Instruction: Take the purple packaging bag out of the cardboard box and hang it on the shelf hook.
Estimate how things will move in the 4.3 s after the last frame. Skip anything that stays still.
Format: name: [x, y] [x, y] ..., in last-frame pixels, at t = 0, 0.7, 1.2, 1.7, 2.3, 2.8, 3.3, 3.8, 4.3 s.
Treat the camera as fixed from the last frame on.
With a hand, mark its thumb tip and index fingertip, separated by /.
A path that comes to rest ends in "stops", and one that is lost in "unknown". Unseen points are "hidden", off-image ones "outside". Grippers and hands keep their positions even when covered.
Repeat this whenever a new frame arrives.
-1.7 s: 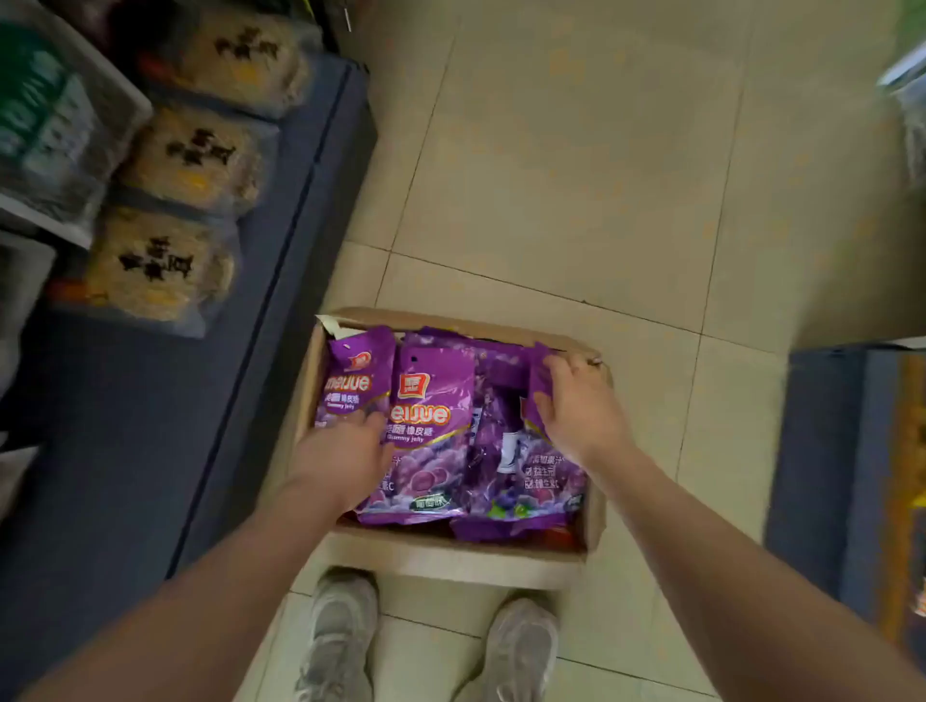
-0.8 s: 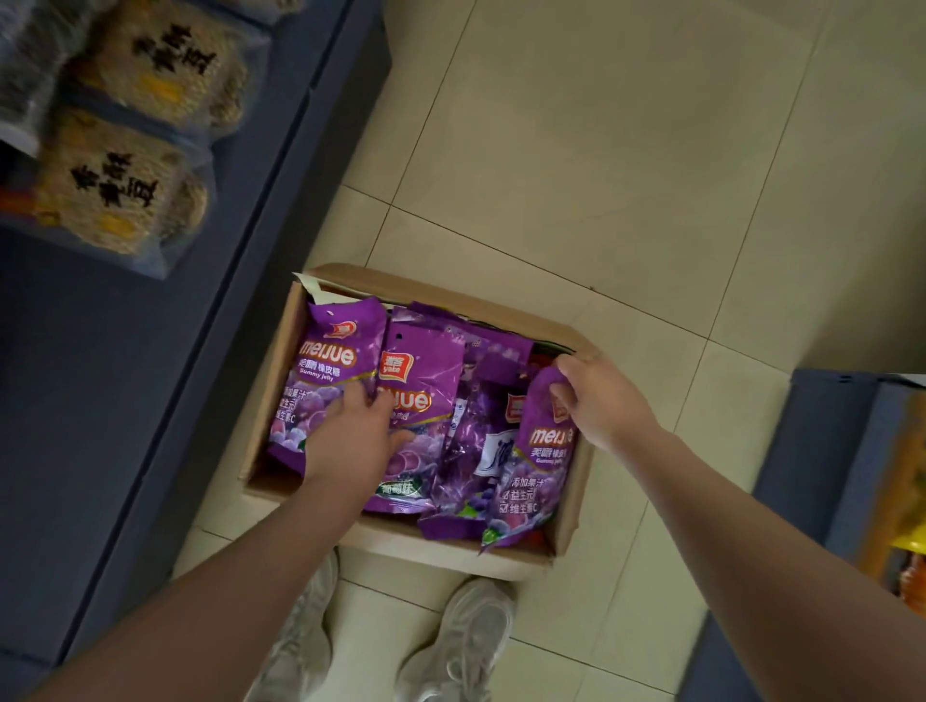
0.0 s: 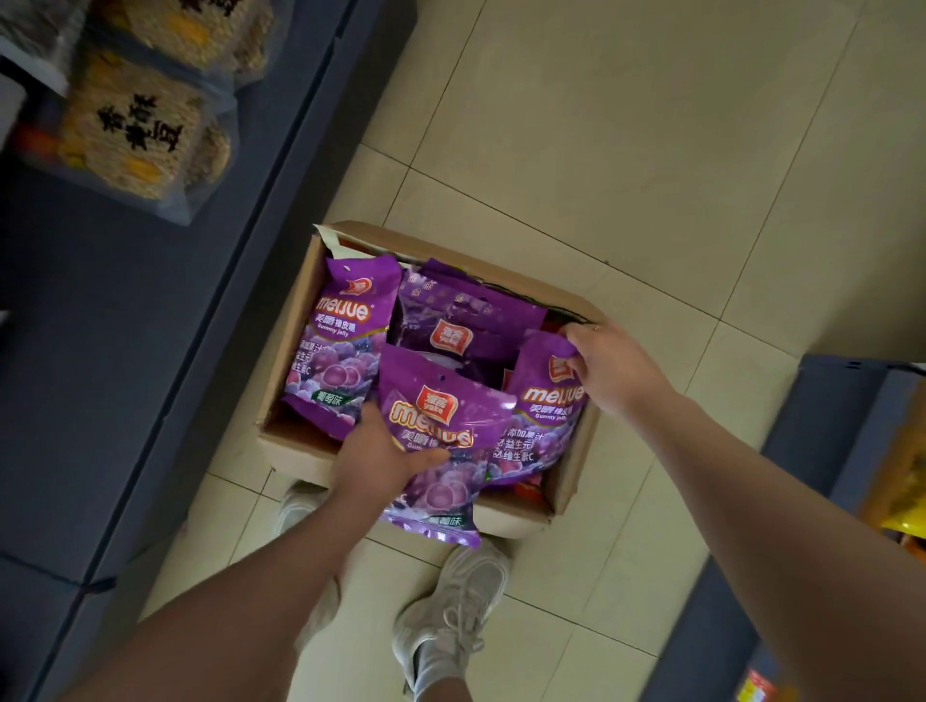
purple Meijue gummy bag: [544, 405] [653, 410] [583, 356] [660, 460] hidden hidden hidden hidden hidden
purple Meijue gummy bag: [440, 443] [491, 424] [524, 442] [257, 671] hidden hidden hidden hidden hidden
left hand: [443, 451]/[386, 414] [472, 413]/[437, 399] [505, 432]/[472, 409] [259, 569]/[227, 403] unknown
right hand: [572, 349]/[566, 339] [674, 401]/[659, 409] [613, 348]/[610, 342] [903, 535]/[796, 435] unknown

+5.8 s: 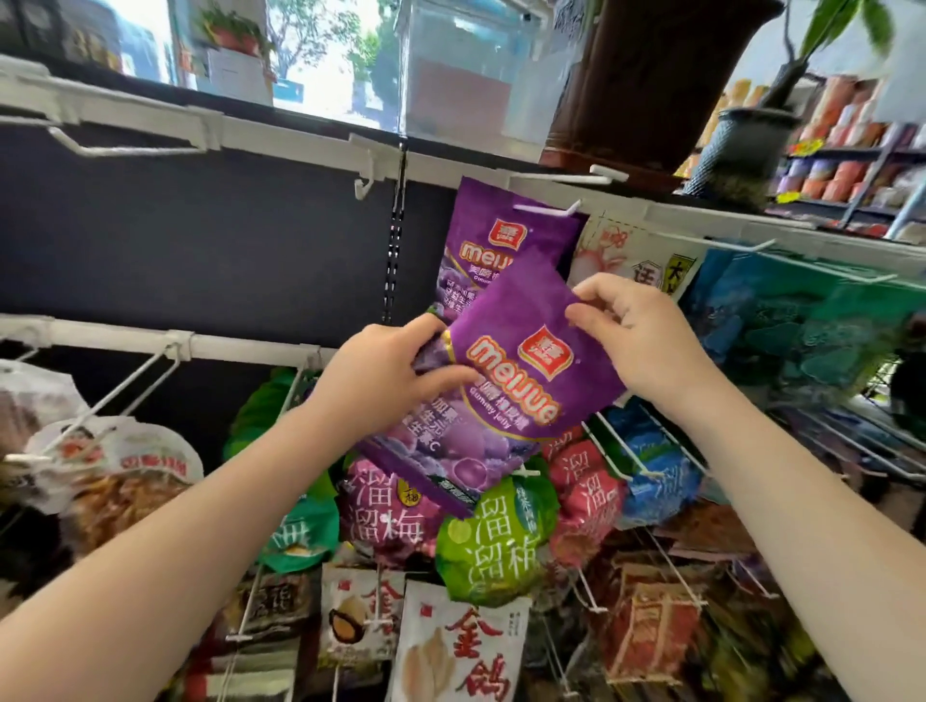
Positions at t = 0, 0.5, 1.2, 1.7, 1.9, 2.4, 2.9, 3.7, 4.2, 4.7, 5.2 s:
purple Meijue gummy bag: [495, 388] [575, 367] [516, 286] [510, 289] [514, 294] [504, 291] [459, 249] stops
purple grape candy bag with white label: hidden [413, 400] [359, 324] [357, 337] [356, 329] [351, 334] [381, 358] [459, 322] [553, 315] [516, 303] [506, 282]
left hand: [487, 376]/[441, 340] [450, 353]/[441, 334] [351, 283]/[328, 285] [354, 289]/[333, 291] [355, 283]/[332, 287] [340, 288]/[317, 291] [359, 304]/[346, 318] [424, 267]/[419, 267] [497, 388]/[467, 352] [471, 363]/[447, 325] [448, 325]/[432, 299]
right hand: [563, 306]/[557, 313] [613, 258]/[615, 270] [584, 171]/[578, 182] [578, 183]/[579, 186] [581, 189]/[576, 196] [547, 188]/[548, 209] [573, 221]/[575, 199] [532, 270]/[523, 273] [600, 196]/[597, 218] [561, 205]/[552, 221] [585, 245]/[592, 243]

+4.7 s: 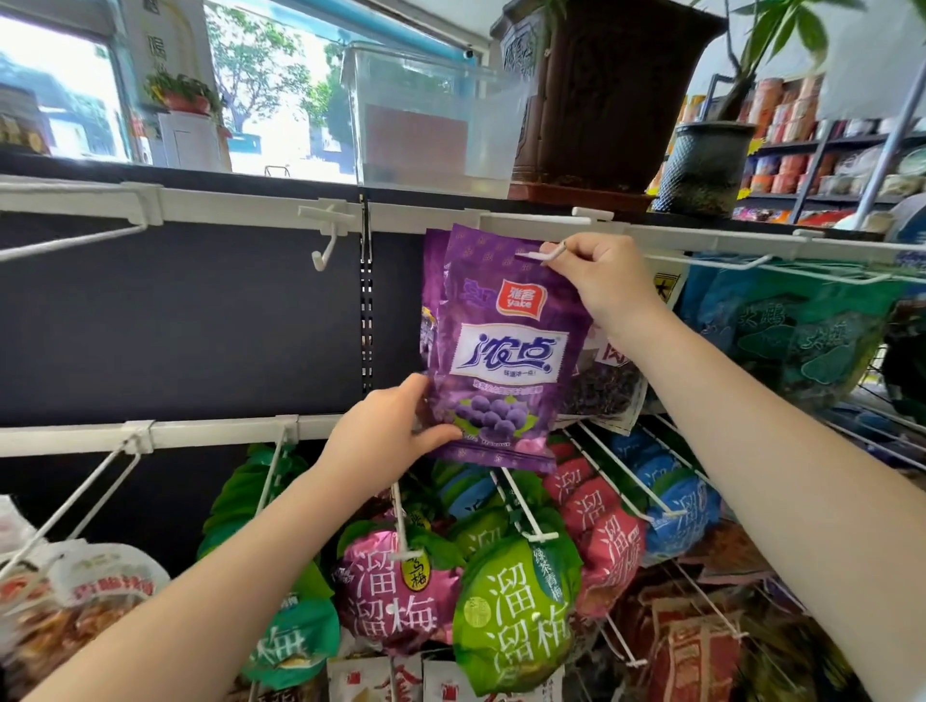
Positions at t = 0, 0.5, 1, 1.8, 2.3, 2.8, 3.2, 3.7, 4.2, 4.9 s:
purple grape candy bag with white label: [506, 350] [496, 329] [470, 305] stops
purple grape candy bag with white label: hidden hidden outside outside outside outside outside outside outside [658, 606]
left hand: [467, 425]/[435, 383] [435, 384]/[415, 357] outside/[719, 698] outside outside outside outside outside outside [542, 627]/[476, 612]
right hand: [541, 244]/[534, 261] [569, 278]/[576, 275] [823, 678]/[812, 673] outside outside outside outside outside outside [667, 465]/[658, 451]

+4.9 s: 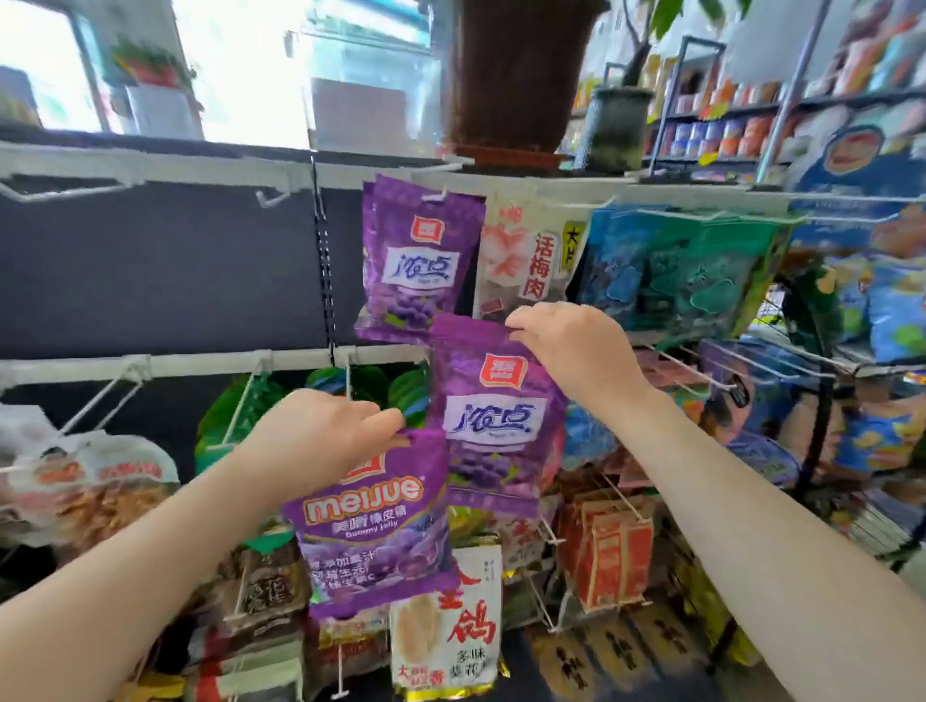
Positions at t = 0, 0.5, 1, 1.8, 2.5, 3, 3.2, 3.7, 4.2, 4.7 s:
purple grape candy bag with white label: [492, 417] [408, 242] [416, 269] [392, 270] [363, 270] [363, 270] [363, 270] [363, 270] [363, 270] hidden
purple Meijue gummy bag: [370, 521] [259, 393] [239, 378] [366, 287] [429, 270] [452, 283] [440, 282] [450, 272] [428, 268] [421, 257]
left hand: [408, 420]/[376, 426] [307, 326]/[283, 330] [302, 306]/[288, 318] [423, 200]/[407, 184] [433, 176]/[421, 161] [450, 184]/[448, 191] [433, 190]/[437, 196] [453, 164]/[452, 177] [418, 207]/[413, 197] [528, 393]/[517, 385]
right hand: [514, 338]/[514, 333] [451, 179]/[449, 184] [453, 188]/[460, 191] [408, 339]/[429, 292] [461, 286]/[458, 272] [482, 292]/[476, 285] [476, 293]/[468, 288] [482, 270]/[474, 268] [455, 265]/[468, 278] [567, 448]/[580, 447]

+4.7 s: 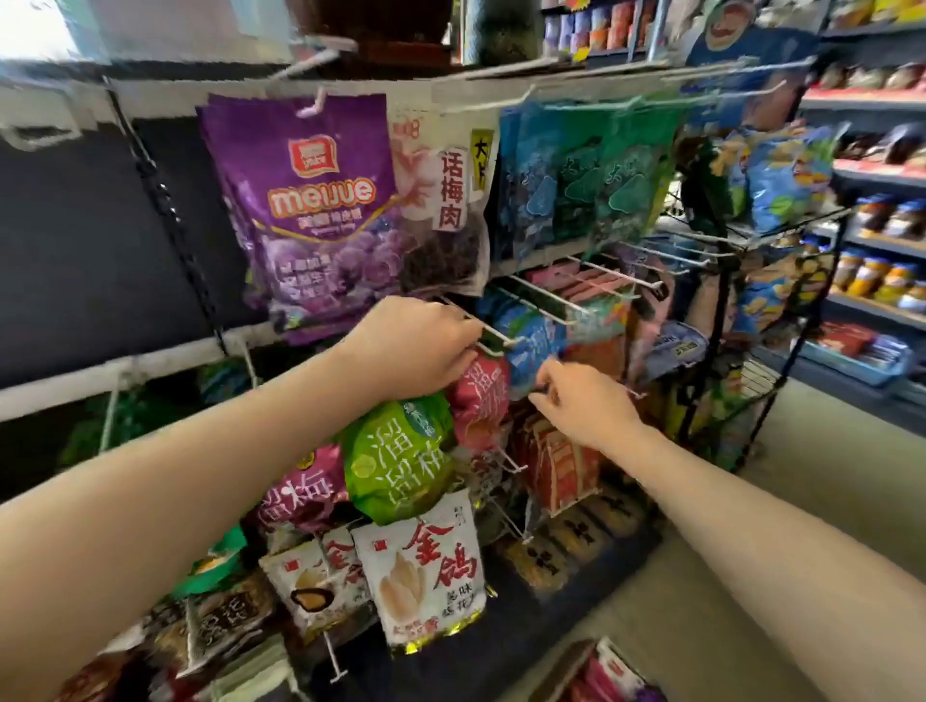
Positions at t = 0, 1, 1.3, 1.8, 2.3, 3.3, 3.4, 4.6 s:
purple Meijue gummy bag: hidden outside outside outside [716, 655] [443, 352] [395, 321] [251, 216]
purple grape candy bag with white label: hidden hidden hidden outside [621, 654] [311, 383] [261, 356] [62, 348]
left hand: [481, 342]/[465, 335] outside outside/[619, 695] outside [611, 646]/[607, 632] [295, 346]/[272, 334] [231, 318]/[211, 315] [33, 301]/[23, 290]
right hand: [527, 388]/[539, 383] outside outside outside [743, 678]/[741, 680] [442, 256]/[448, 255] [400, 214]/[412, 212] [298, 97]/[303, 109]

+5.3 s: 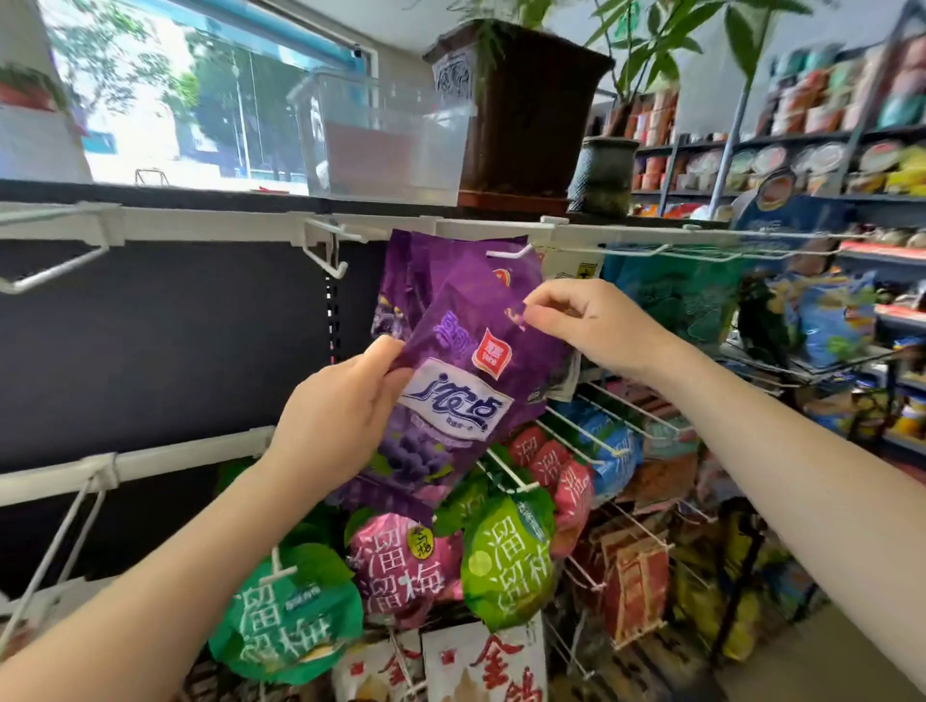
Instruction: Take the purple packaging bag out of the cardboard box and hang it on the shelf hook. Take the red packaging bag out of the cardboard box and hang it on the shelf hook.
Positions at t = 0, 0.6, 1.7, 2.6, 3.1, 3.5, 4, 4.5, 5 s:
purple grape candy bag with white label: [451, 394] [517, 364] [512, 333] [494, 341] hidden hidden hidden hidden hidden
left hand: [412, 370]/[400, 360] [454, 348]/[448, 349] [468, 377]/[443, 350] [588, 435]/[561, 437] outside outside outside outside outside
right hand: [518, 310]/[515, 328] [524, 264]/[521, 267] [523, 234]/[520, 251] [601, 359]/[601, 346] outside outside outside outside outside

